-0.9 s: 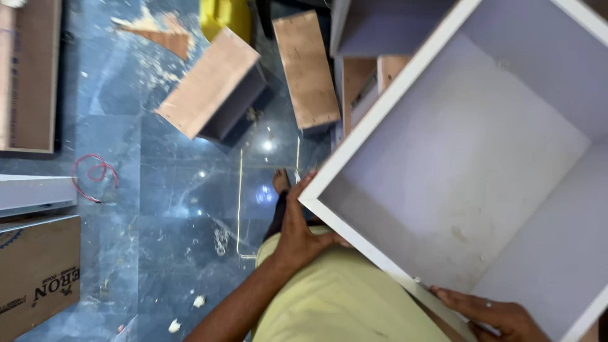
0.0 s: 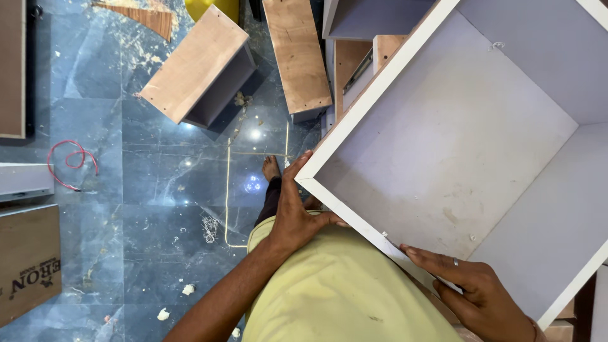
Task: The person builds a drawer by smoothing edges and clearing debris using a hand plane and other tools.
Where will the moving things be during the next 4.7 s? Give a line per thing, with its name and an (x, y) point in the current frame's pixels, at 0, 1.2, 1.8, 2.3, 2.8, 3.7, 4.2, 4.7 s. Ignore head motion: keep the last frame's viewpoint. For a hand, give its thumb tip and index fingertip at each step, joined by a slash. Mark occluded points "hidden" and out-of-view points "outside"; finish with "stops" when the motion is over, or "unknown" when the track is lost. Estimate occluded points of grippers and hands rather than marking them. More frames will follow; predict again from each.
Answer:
large white-lined wooden drawer box: (461, 157) (470, 167) (466, 162) (467, 161) (464, 162) (467, 162) stops
flat metal scraper blade: (418, 271) (425, 271) (413, 263) (409, 260) (384, 240) (405, 258) (411, 261) (399, 254)
left hand: (348, 222)/(307, 154) (362, 240)/(322, 172) (360, 234)/(318, 170) (361, 232)/(318, 170) (360, 234)/(319, 171) stops
right hand: (440, 289)/(413, 253) (436, 275)/(407, 243) (427, 272)/(397, 239) (426, 268)/(394, 234) (396, 248)/(366, 218) (419, 263)/(387, 234) (425, 267)/(394, 235) (411, 256)/(379, 224)

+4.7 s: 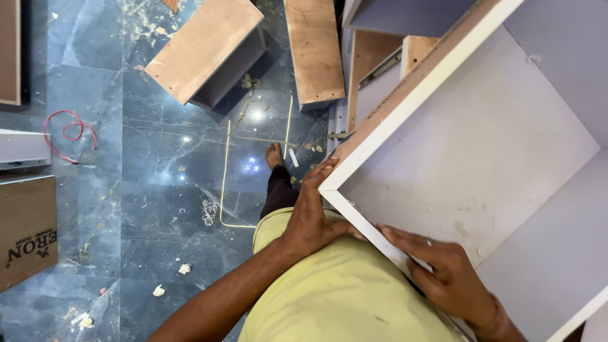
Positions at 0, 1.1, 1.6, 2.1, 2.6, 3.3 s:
flat metal scraper blade: (399, 255) (374, 232) (360, 220) (415, 267) (399, 254) (377, 229)
right hand: (410, 258)/(382, 224) (382, 239)/(358, 205) (370, 224)/(348, 195) (427, 272)/(398, 239) (415, 259)/(382, 226) (382, 234)/(363, 203)

